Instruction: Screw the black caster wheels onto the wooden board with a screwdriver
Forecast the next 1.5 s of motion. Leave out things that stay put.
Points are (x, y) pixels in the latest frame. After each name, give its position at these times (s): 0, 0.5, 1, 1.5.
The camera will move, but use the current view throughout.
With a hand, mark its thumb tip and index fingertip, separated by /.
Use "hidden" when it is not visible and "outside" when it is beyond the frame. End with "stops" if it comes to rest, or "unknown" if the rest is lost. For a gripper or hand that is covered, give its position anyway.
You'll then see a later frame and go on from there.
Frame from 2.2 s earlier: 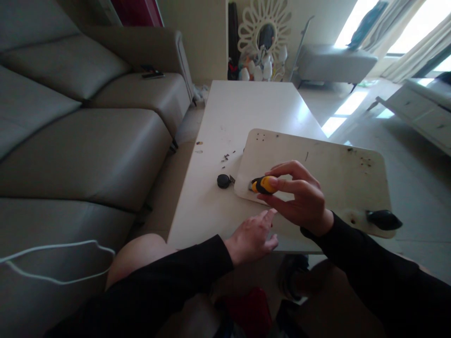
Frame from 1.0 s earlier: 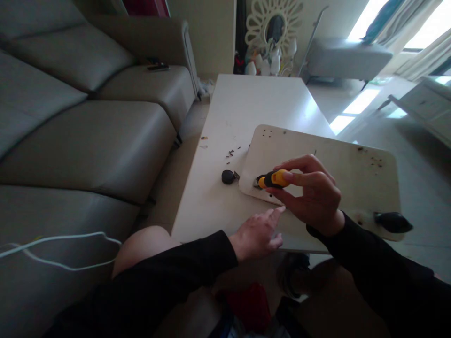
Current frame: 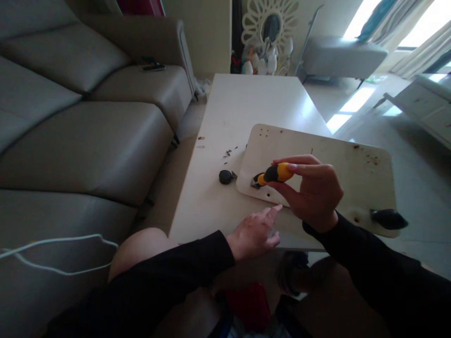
yellow and black screwdriver: (273, 175) (398, 126) (420, 157) (332, 132)
wooden board: (319, 176) (319, 176) (319, 176) (309, 172)
left hand: (278, 234)/(281, 209) (270, 218)/(260, 201) (255, 209)/(249, 198) (260, 207)/(257, 206)
right hand: (269, 183)/(292, 167) (430, 92)/outside (422, 120)/(411, 125) (312, 141)/(322, 139)

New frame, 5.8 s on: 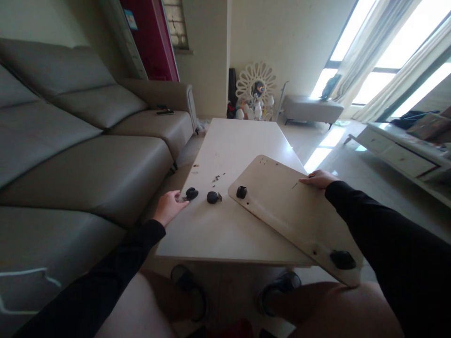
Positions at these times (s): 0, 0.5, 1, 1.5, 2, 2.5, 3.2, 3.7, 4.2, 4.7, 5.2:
yellow and black screwdriver: hidden hidden (396, 227) (381, 227) (365, 255) (324, 206) (342, 225) (345, 259) (331, 272) (335, 278) (334, 282)
wooden board: (295, 208) (297, 209) (295, 208) (289, 190) (273, 195) (273, 195) (276, 207) (277, 216) stops
black caster wheel: (214, 197) (214, 197) (214, 197) (214, 197) (214, 197) (214, 197) (214, 197) (214, 197) (214, 197) (213, 189) (205, 185)
left hand: (190, 202)/(186, 194) (273, 265)/(269, 256) (277, 226)/(275, 226) (256, 180)/(256, 184) (227, 222)/(223, 220) (242, 241)/(246, 241) (236, 236)/(236, 229) (222, 221)/(224, 217) (218, 212)/(221, 207) (212, 193)/(216, 187) (208, 195)/(207, 187)
right hand: (298, 180)/(308, 183) (342, 186)/(356, 189) (354, 202)/(364, 210) (332, 206)/(353, 214) (316, 239)/(331, 245) (305, 185)/(304, 189) (315, 203)/(318, 206) (313, 230)/(321, 232) (305, 237)/(309, 243) (305, 237)/(308, 244) (304, 238)/(306, 244)

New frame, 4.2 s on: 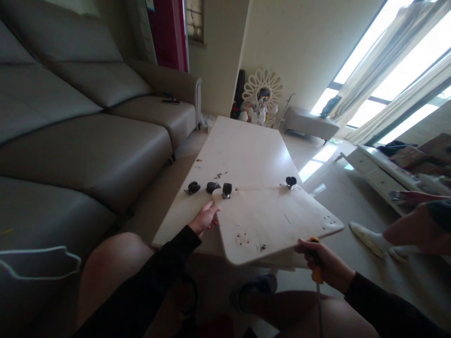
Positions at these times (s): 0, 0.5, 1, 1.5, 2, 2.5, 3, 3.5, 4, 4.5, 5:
yellow and black screwdriver: (317, 274) (320, 279) (320, 282) (353, 257) (351, 252) (357, 257) (365, 265) (325, 239) (226, 165) (219, 169) (235, 161)
black caster wheel: (212, 188) (215, 186) (209, 181) (206, 251) (225, 255) (215, 222) (206, 208) (198, 164) (201, 159) (194, 154) (203, 158)
left hand: (220, 208)/(222, 204) (214, 189)/(218, 184) (211, 191)/(211, 183) (205, 257)/(207, 246) (223, 259)/(224, 250) (212, 224)/(213, 221) (208, 215)/(204, 205) (195, 165)/(199, 168) (200, 156)/(199, 162) (196, 151)/(193, 157) (207, 157)/(202, 160)
right hand: (298, 241)/(301, 247) (297, 240)/(300, 247) (297, 242)/(298, 247) (334, 227)/(338, 231) (337, 226)/(339, 223) unknown

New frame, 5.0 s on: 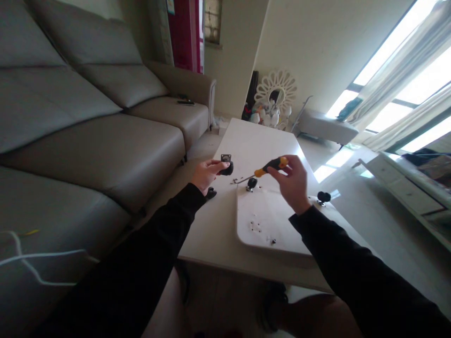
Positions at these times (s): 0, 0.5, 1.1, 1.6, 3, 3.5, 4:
yellow and black screwdriver: (262, 171) (320, 193) (318, 195) (320, 197) (315, 200) (319, 202) (313, 205)
black caster wheel: (226, 165) (248, 214) (258, 218) (259, 218) (255, 215) stops
left hand: (232, 165)/(225, 167) (256, 216)/(247, 211) (274, 219)/(261, 220) (270, 224)/(262, 220) (268, 218)/(261, 215) (266, 214)/(261, 215) (257, 225)/(260, 213)
right hand: (268, 170)/(279, 163) (339, 188)/(349, 191) (336, 190)/(345, 190) (336, 191)/(348, 191) (328, 196)/(344, 186) (335, 198)/(353, 190) (325, 202)/(342, 192)

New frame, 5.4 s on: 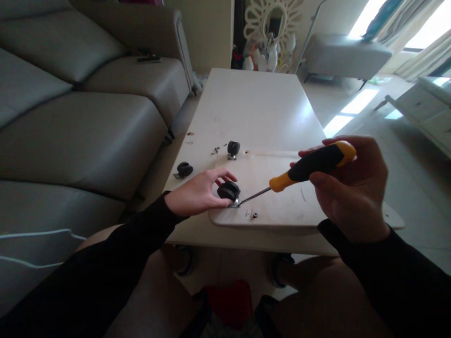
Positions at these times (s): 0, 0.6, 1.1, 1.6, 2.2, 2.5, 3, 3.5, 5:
yellow and black screwdriver: (290, 177) (285, 176) (271, 167) (250, 160) (281, 157) stops
right hand: (301, 178)/(335, 145) (294, 177)/(327, 135) (271, 165)/(305, 119) (242, 162)/(256, 110) (286, 145)/(317, 113) (291, 143)/(315, 122) (289, 146)/(311, 122) (290, 146)/(311, 123) (291, 146)/(308, 127)

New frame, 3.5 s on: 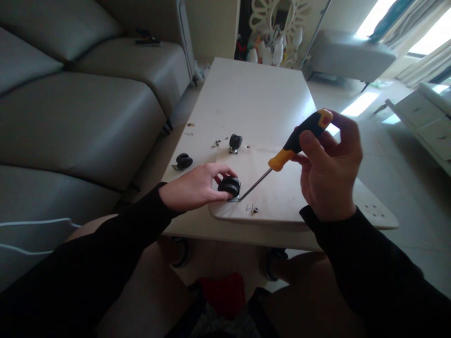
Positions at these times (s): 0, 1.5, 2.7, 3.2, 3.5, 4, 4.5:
right hand: (298, 140)/(321, 116) (299, 140)/(318, 121) (283, 160)/(333, 121) (285, 157)/(335, 120) (286, 160)/(337, 122) (289, 158)/(336, 120) (285, 163)/(336, 122)

